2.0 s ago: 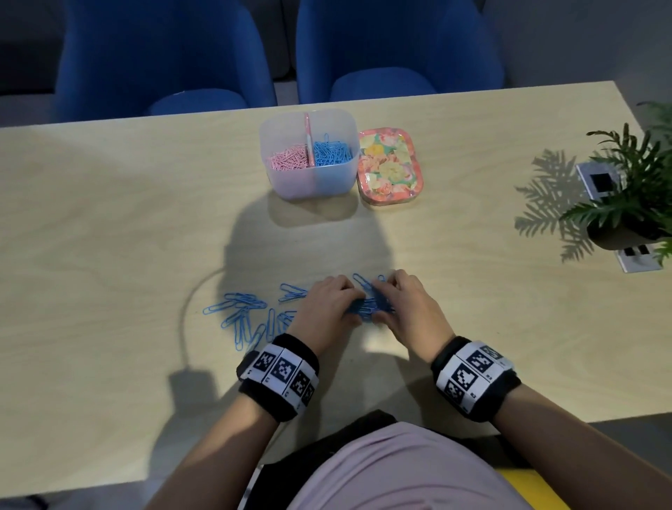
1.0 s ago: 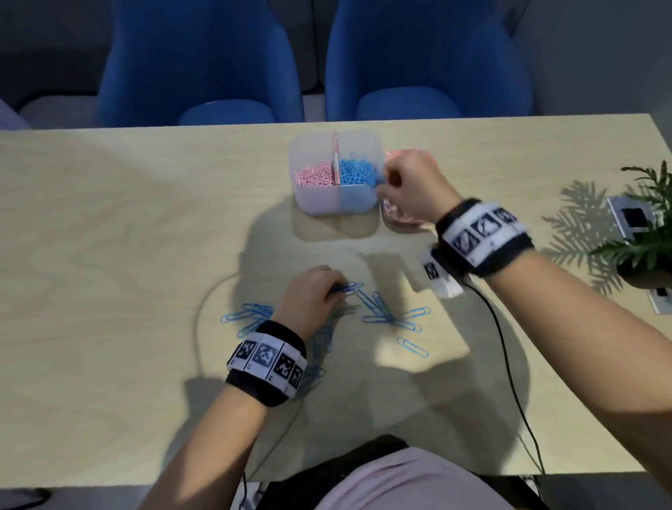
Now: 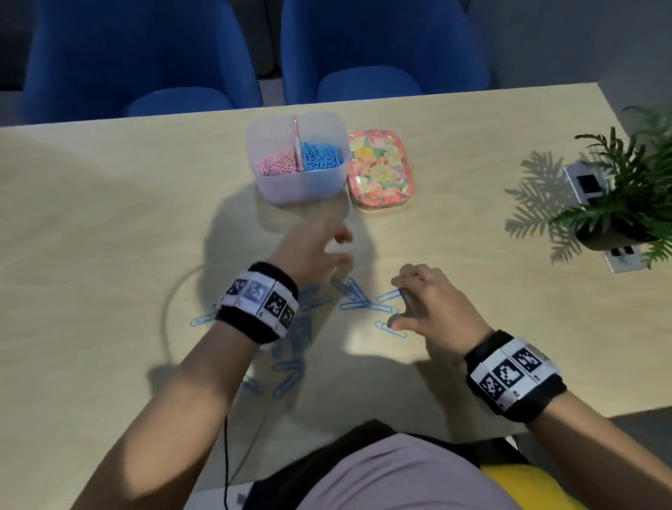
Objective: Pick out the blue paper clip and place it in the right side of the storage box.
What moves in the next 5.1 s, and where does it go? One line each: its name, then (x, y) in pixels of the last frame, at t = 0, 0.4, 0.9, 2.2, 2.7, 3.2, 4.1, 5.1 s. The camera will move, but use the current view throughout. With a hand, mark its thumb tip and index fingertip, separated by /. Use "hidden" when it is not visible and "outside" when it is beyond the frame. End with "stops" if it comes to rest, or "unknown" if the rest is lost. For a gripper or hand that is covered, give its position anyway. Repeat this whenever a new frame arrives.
bunch of blue paper clips: (387, 306) (376, 310) (382, 314) (390, 267) hidden hidden hidden hidden
bunch of blue paper clips: (294, 342) (294, 342) (294, 342) (294, 342) (294, 342) (253, 342) (333, 319) (330, 317)
bunch of blue paper clips: hidden hidden hidden hidden (232, 319) (232, 319) (248, 313) (317, 320)
left hand: (350, 258)/(346, 244) (355, 301)/(358, 295) (347, 290)/(348, 286) (333, 145)/(315, 126) (243, 292)/(242, 291) (265, 386)/(236, 340) (239, 319)/(241, 303) (321, 322)/(317, 309)
right hand: (391, 329)/(394, 290) (380, 317)/(379, 310) (390, 322)/(390, 319) (386, 276)/(393, 274) (308, 135)/(316, 115) (293, 330)/(280, 313) (298, 373)/(299, 370) (338, 315)/(332, 302)

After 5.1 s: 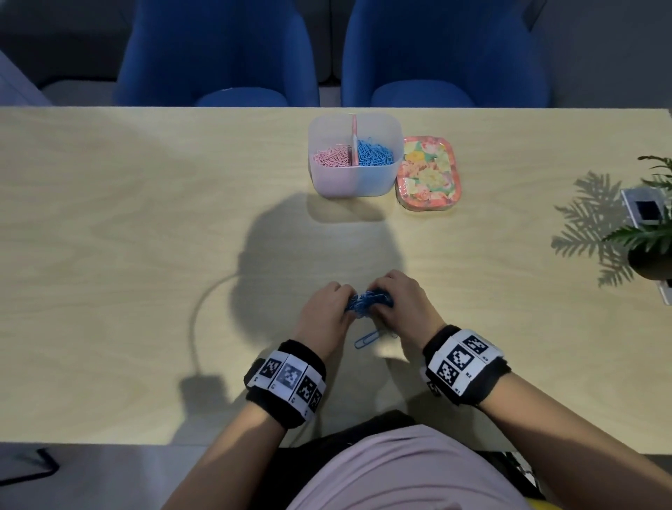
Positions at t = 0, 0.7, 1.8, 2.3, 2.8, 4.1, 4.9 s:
bunch of blue paper clips: (368, 302) (380, 115) hidden hidden hidden hidden hidden
bunch of blue paper clips: (354, 304) (339, 279) hidden hidden hidden hidden hidden
small bunch of blue paper clips: hidden (369, 314) (369, 314) (349, 324) (352, 328) (367, 291) hidden
small bunch of blue paper clips: hidden (430, 363) (431, 355) (404, 302) (402, 291) (394, 271) (412, 116)
left hand: (355, 309)/(352, 297) (344, 285)/(344, 278) (367, 312)/(340, 290) (340, 319)/(340, 317) (344, 324)/(340, 315) (365, 290)/(355, 289) (333, 114)/(337, 113)
right hand: (372, 305)/(368, 292) (372, 132)/(380, 124) (423, 369)/(440, 360) (410, 298)/(411, 297) (407, 302)/(404, 298) (386, 279)/(400, 280) (408, 126)/(399, 132)

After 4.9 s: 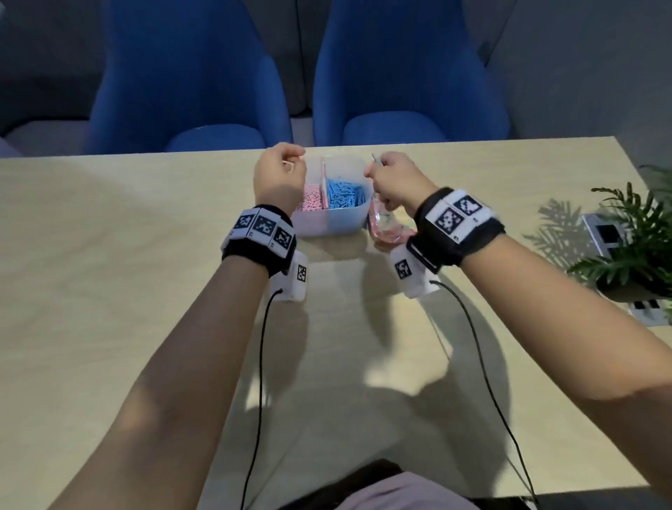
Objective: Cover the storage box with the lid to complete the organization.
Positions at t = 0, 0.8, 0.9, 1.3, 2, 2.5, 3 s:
floral pink lid: (388, 221) (400, 196) (404, 172) (342, 182) (342, 222) stops
translucent divided storage box: (328, 197) (328, 197) (327, 195) (339, 233) (345, 255) stops
left hand: (299, 161)/(304, 159) (285, 186)/(298, 177) (286, 186)/(300, 179) (296, 208)/(304, 195) (306, 197)/(312, 198) (302, 193)/(312, 193) (305, 199)/(315, 197)
right hand: (373, 170)/(365, 175) (400, 210)/(428, 199) (423, 176)/(440, 157) (377, 151)/(384, 150) (377, 187)/(378, 195) (382, 192)/(376, 193) (384, 191)/(371, 203)

